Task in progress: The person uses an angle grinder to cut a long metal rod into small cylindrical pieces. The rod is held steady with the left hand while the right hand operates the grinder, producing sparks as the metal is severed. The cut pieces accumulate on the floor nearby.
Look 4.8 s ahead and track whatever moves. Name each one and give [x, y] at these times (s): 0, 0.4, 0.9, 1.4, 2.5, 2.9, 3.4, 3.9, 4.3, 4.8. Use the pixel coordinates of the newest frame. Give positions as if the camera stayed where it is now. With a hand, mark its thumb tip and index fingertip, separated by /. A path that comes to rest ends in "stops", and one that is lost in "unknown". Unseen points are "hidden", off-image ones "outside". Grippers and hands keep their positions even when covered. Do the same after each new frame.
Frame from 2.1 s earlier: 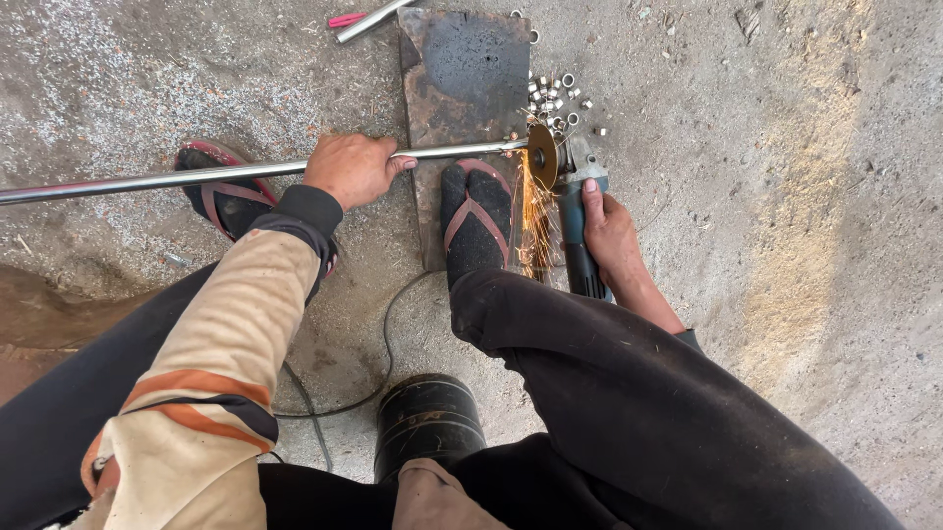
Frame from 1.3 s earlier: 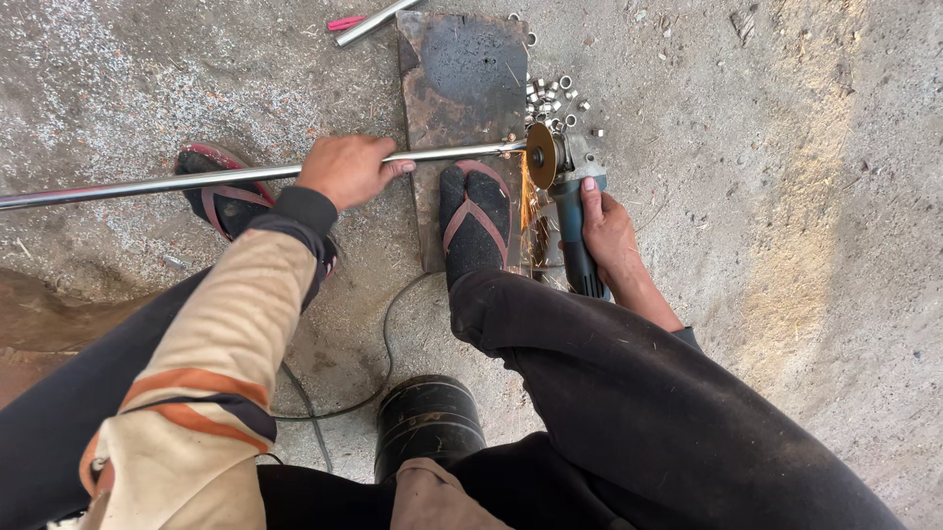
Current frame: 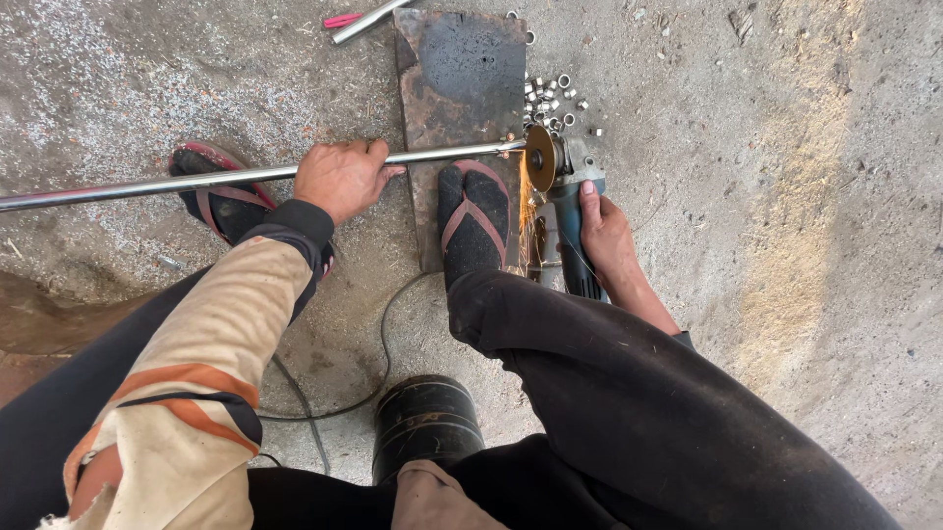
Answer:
left hand: [399, 169]/[373, 159] [409, 161]/[381, 160] [408, 169]/[379, 162] [409, 170]/[384, 171] [421, 160]/[383, 169] stops
right hand: [590, 184]/[575, 216] [593, 182]/[573, 207] [591, 182]/[577, 200] [585, 186]/[572, 212] [587, 182]/[575, 206] [601, 182]/[580, 205] [598, 178]/[576, 200] stops

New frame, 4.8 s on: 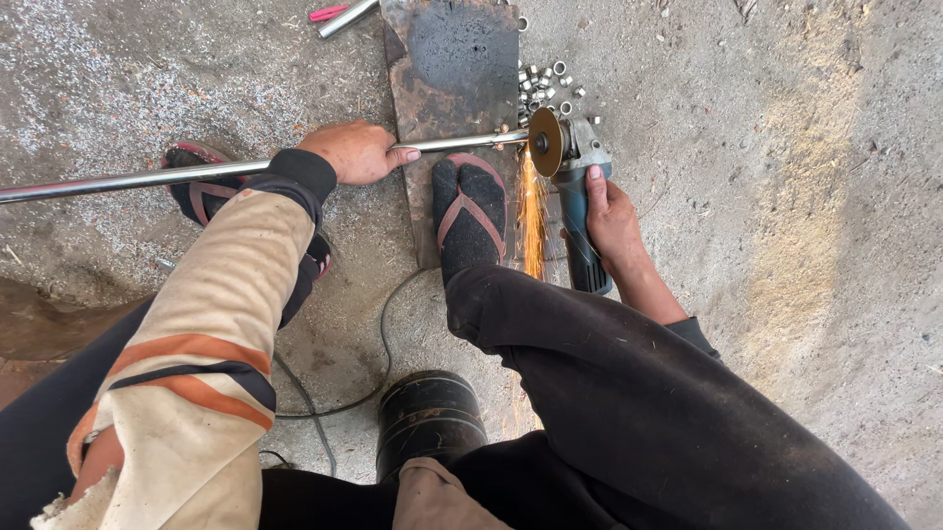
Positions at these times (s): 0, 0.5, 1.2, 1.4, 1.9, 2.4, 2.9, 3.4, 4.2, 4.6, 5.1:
long shiny metal rod: [264, 166] [254, 168] [251, 168] [247, 166] [203, 177] [188, 181] [191, 168] [193, 161] [194, 168] stops
left hand: [417, 152]/[381, 167] [415, 159]/[387, 161] [409, 149]/[381, 157] [409, 153]/[386, 154] [408, 155]/[384, 155] [407, 157]/[380, 158] [409, 153]/[381, 149] [407, 154]/[374, 149] [405, 154]/[384, 145] [407, 150]/[373, 152] [404, 155]/[382, 147]

